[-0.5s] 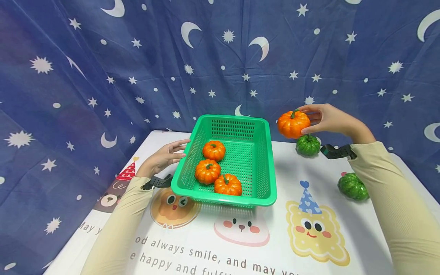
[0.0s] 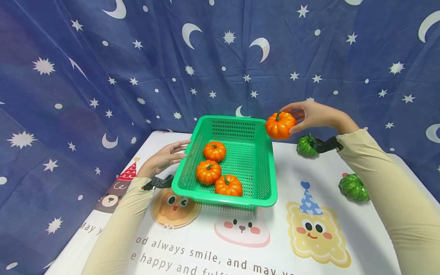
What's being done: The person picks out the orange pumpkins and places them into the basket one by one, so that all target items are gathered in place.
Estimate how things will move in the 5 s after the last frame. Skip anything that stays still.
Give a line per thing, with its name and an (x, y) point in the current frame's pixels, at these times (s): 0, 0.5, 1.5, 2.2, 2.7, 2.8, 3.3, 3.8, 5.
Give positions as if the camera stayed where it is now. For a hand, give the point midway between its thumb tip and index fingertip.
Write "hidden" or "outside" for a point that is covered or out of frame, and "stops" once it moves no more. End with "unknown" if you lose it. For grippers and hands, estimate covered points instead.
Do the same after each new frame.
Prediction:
small orange pumpkin: (280, 126) (264, 127) (237, 150) (233, 159) (230, 160) stops
right hand: (284, 123) (266, 124) (239, 145) (233, 154) stops

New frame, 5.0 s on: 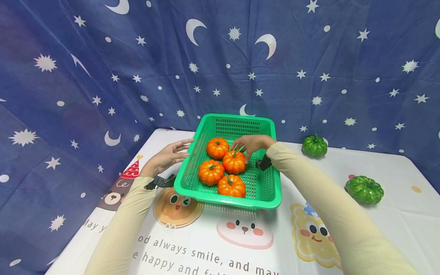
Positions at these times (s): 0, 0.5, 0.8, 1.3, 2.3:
right hand: (237, 157) (238, 154) (240, 149) (245, 141) (269, 131)

